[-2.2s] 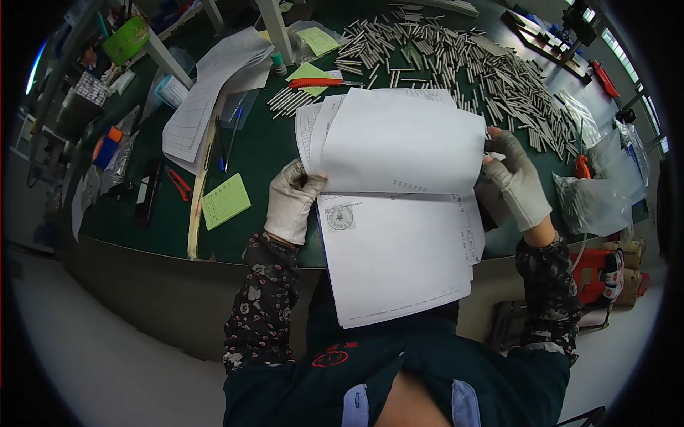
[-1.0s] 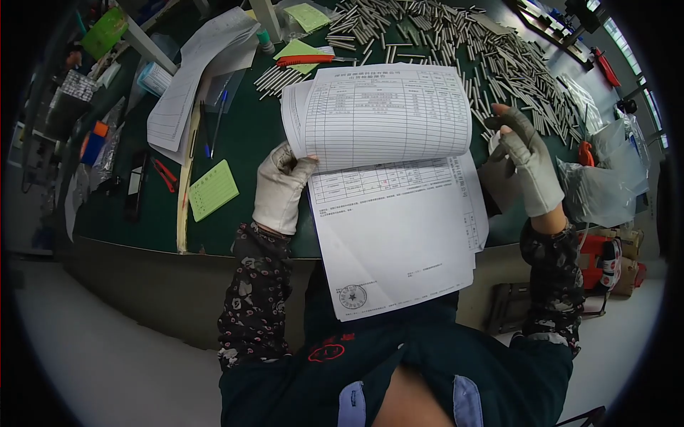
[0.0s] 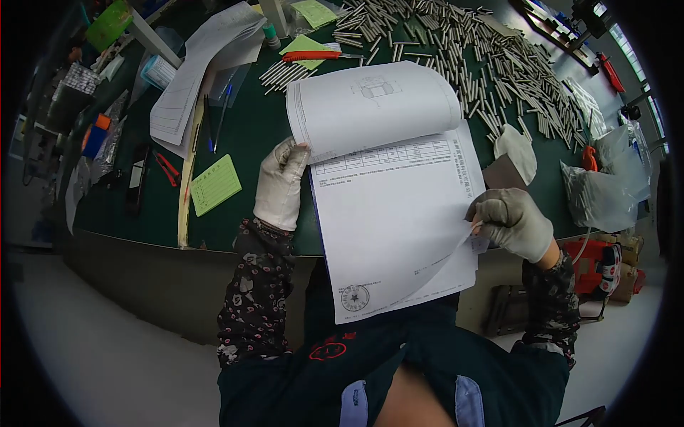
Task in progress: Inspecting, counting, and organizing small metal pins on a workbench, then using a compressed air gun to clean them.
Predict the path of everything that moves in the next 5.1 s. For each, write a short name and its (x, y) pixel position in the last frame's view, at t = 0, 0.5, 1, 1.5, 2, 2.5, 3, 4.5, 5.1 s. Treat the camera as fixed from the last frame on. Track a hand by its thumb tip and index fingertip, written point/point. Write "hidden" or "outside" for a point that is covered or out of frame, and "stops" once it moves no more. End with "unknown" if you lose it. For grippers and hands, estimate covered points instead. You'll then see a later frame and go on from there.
left hand: (307, 146)/(310, 138) (324, 155)/(322, 147) (319, 154)/(317, 138) (318, 153)/(316, 138) (308, 150)/(309, 138) (305, 148)/(310, 143) (306, 144)/(310, 142) (312, 148)/(315, 143) (318, 150)/(317, 143)
right hand: (476, 233)/(482, 225) (507, 124)/(509, 109) (522, 171)/(524, 154) (495, 246)/(499, 237) (516, 174)/(522, 132) (513, 125)/(513, 111) (480, 243)/(474, 237) (482, 249)/(484, 243) (484, 238)/(482, 231)

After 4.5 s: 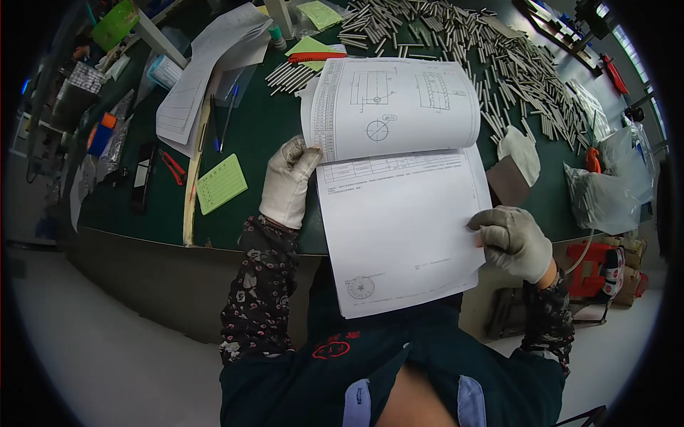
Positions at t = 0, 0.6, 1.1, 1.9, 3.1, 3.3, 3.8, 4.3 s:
right hand: (486, 250)/(488, 243) (488, 239)/(485, 231) (525, 181)/(524, 153) (499, 240)/(493, 235) (495, 246)/(485, 239) (496, 246)/(484, 240) (494, 247)/(482, 239) (489, 248)/(486, 243)

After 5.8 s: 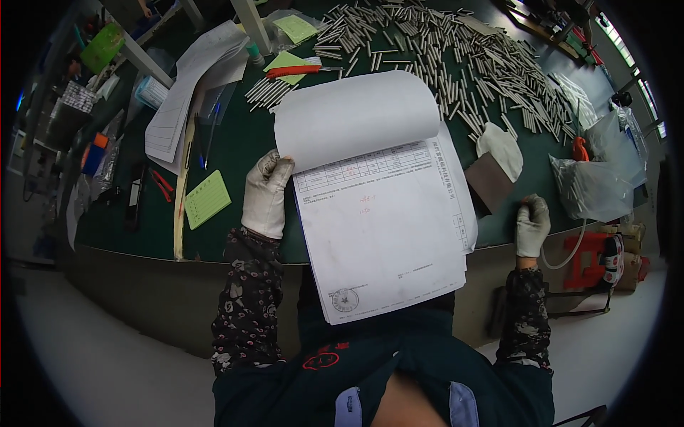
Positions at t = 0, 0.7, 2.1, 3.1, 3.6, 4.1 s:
left hand: (289, 160)/(291, 152) (287, 157)/(289, 152) (285, 158)/(288, 157) (285, 161)/(289, 156) (283, 160)/(286, 157) (301, 171)/(294, 149)
right hand: (525, 207)/(525, 202) (523, 204)/(523, 199) (522, 202)/(522, 199) (531, 217)/(530, 213) (445, 315)/(416, 300) (436, 285)/(414, 274)

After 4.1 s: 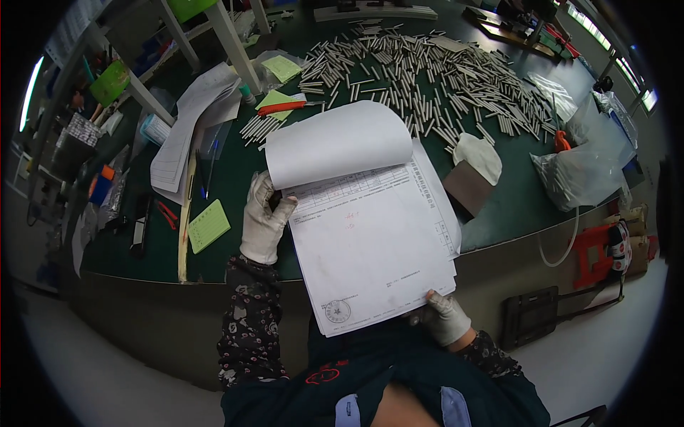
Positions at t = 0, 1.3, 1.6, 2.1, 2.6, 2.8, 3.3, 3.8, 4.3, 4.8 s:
clipboard with paper sheets: (363, 218) (254, 187) (161, 170) outside hidden hidden hidden hidden hidden hidden
brown sanding block: (467, 188) (467, 188) (467, 188) (467, 188) (467, 188) (467, 188) (467, 188) (475, 182) (507, 151) (516, 149)
white cloth: (479, 156) (479, 156) (479, 156) (479, 156) (479, 156) (479, 156) (479, 156) (480, 148) (525, 129) (528, 136)
thin file with red handle: hidden (434, 209) (434, 209) (434, 209) (434, 209) (434, 209) (434, 209) (434, 209) (434, 209) (483, 192)
left hand: (292, 195)/(285, 176) (222, 304)/(221, 266) (144, 321)/(134, 270) (116, 90)/(194, 11) (288, 172)/(278, 149) (303, 190)/(301, 164) (283, 177)/(281, 155) (289, 176)/(290, 153) (350, 171)/(345, 136) (346, 166)/(337, 136)
right hand: (431, 293)/(410, 287) (397, 299)/(379, 274) (389, 299)/(369, 257) outside unknown

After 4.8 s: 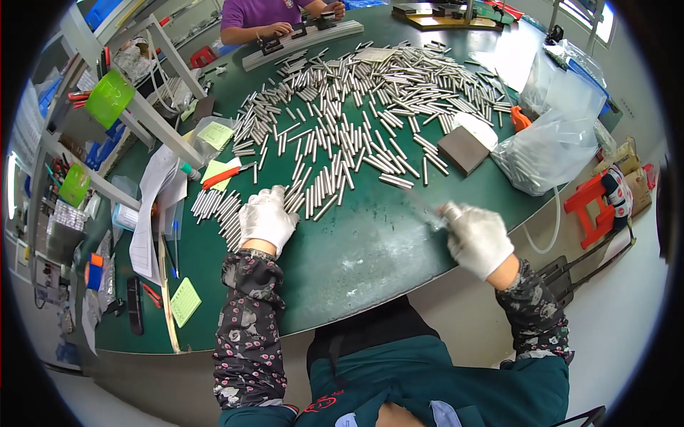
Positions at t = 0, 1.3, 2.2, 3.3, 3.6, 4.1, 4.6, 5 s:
thin file with red handle: (430, 211) (468, 191) stops
bunch of metal pins: (318, 192) (343, 224) (363, 217) (364, 234) (363, 236) (364, 236) (361, 238) (357, 236)
single metal pin: hidden hidden hidden hidden hidden hidden (391, 231) (404, 209)
left hand: (292, 218)/(277, 190) (344, 246)/(335, 216) (362, 255)/(370, 216) (367, 258)/(352, 212) (365, 262)/(354, 217) (362, 262)/(352, 219) (364, 261)/(347, 212) (355, 259)/(341, 209)
right hand: (459, 226)/(448, 215) (378, 240)/(363, 207) (421, 230)/(414, 224) (388, 257)/(376, 203) (383, 259)/(371, 209) (378, 259)/(368, 209) (380, 254)/(368, 213) (422, 214)/(400, 196)

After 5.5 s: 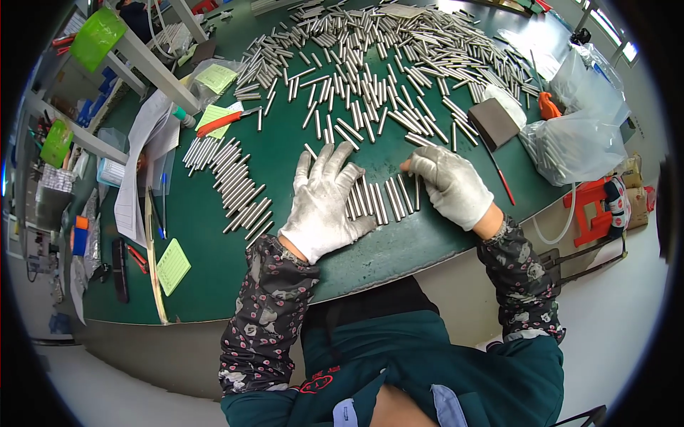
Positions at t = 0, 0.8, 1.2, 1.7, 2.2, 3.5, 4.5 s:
bunch of metal pins: (376, 200) (361, 200) (368, 202) (370, 201) (371, 200) (375, 225) (382, 223)
small bunch of metal pins: hidden hidden (398, 168) (449, 190) (441, 175) hidden hidden
left hand: (365, 225)/(358, 169) (361, 232)/(349, 173) (358, 232)/(348, 174) (327, 211)/(313, 168) (352, 237)/(338, 181) (353, 225)/(335, 186) (345, 213)/(335, 187)
right hand: (428, 179)/(409, 169) (373, 216)/(366, 175) (405, 196)/(404, 147) (458, 203)/(454, 166) (455, 184)/(456, 175) (411, 179)/(413, 153) (447, 196)/(443, 192)

